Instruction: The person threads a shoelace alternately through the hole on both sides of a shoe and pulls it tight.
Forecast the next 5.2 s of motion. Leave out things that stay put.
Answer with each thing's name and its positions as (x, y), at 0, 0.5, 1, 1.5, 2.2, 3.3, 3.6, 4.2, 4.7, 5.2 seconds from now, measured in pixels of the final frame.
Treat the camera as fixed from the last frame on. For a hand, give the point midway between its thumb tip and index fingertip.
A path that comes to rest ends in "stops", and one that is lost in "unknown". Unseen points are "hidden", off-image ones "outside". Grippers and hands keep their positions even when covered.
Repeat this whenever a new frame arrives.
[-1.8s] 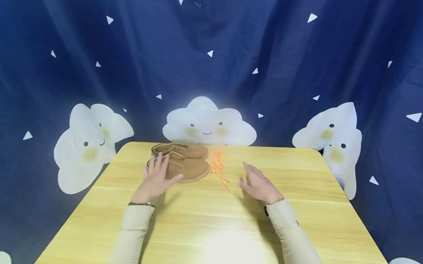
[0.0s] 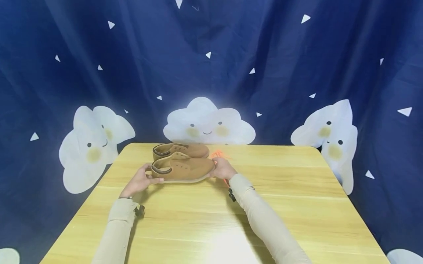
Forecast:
brown leather shoe: (183, 169) (197, 171) (214, 186) (219, 200) stops
orange shoelace: (219, 155) (219, 155) (219, 155) (219, 155) (219, 155) (216, 161) (215, 161) (217, 161) (218, 144) (216, 129)
left hand: (157, 173) (169, 171) (188, 186) (189, 199) (191, 202) (192, 202) (192, 203) (192, 205) (192, 202) (190, 202)
right hand: (206, 172) (221, 176) (241, 191) (248, 203) (250, 207) (221, 162) (221, 168) (220, 157) (225, 132) (225, 115)

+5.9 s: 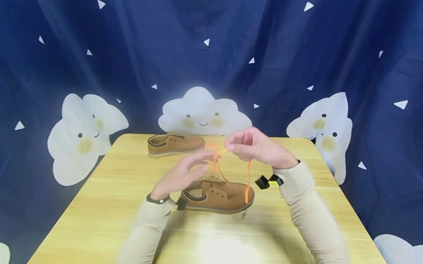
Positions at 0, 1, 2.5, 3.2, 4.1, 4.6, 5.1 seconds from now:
orange shoelace: (226, 150) (234, 185) (240, 210) (238, 217) (238, 226) stops
left hand: (213, 163) (205, 181) (214, 193) (215, 197) (217, 186) (222, 191) (222, 192)
right hand: (227, 152) (247, 193) (221, 201) (219, 204) (226, 208) (224, 206) (222, 204)

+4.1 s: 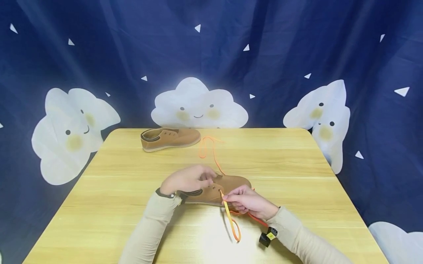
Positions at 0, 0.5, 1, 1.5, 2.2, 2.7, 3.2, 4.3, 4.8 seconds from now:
orange shoelace: (234, 222) (232, 221) (232, 219) (233, 215) (233, 214) (230, 207) stops
left hand: (213, 181) (218, 186) (218, 188) (216, 187) (220, 181) (220, 166) (218, 166) (214, 172) (217, 172)
right hand: (222, 203) (220, 201) (218, 200) (236, 177) (238, 181) (238, 181) (221, 171) (223, 183) (219, 180)

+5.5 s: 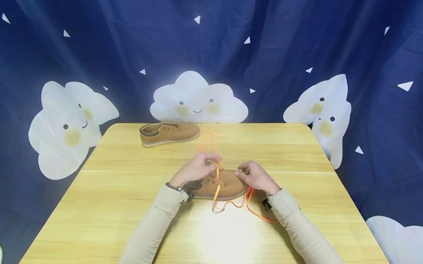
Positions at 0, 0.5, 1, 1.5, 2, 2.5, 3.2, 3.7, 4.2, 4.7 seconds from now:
orange shoelace: (229, 202) (228, 201) (226, 201) (220, 190) (220, 187) (217, 178) stops
left hand: (219, 163) (221, 161) (213, 173) (212, 178) (212, 178) (211, 177) (211, 173) (211, 172) (210, 181) (210, 182)
right hand: (235, 171) (226, 167) (216, 162) (219, 144) (222, 126) (230, 112) (246, 134) (248, 135) (248, 139) (230, 164)

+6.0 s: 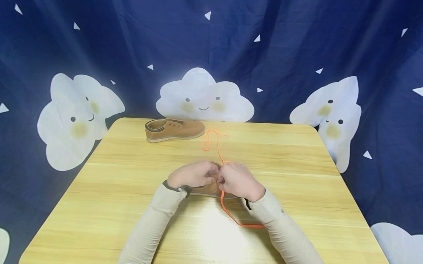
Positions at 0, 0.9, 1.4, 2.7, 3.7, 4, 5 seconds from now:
orange shoelace: (223, 195) (223, 185) (223, 184) (222, 176) (222, 176) (222, 175) (222, 179)
left hand: (216, 181) (219, 179) (219, 176) (203, 138) (173, 154) (176, 160) (211, 174)
right hand: (226, 185) (246, 177) (241, 184) (242, 181) (242, 182) (240, 180) (220, 175)

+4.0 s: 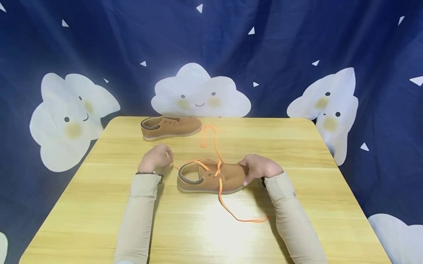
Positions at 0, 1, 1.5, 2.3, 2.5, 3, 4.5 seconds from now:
left hand: (172, 158) (208, 171) (205, 173) (203, 173) (198, 157) (197, 154) (224, 205)
right hand: (237, 176) (217, 172) (219, 177) (216, 178) (223, 168) (234, 177) (232, 181)

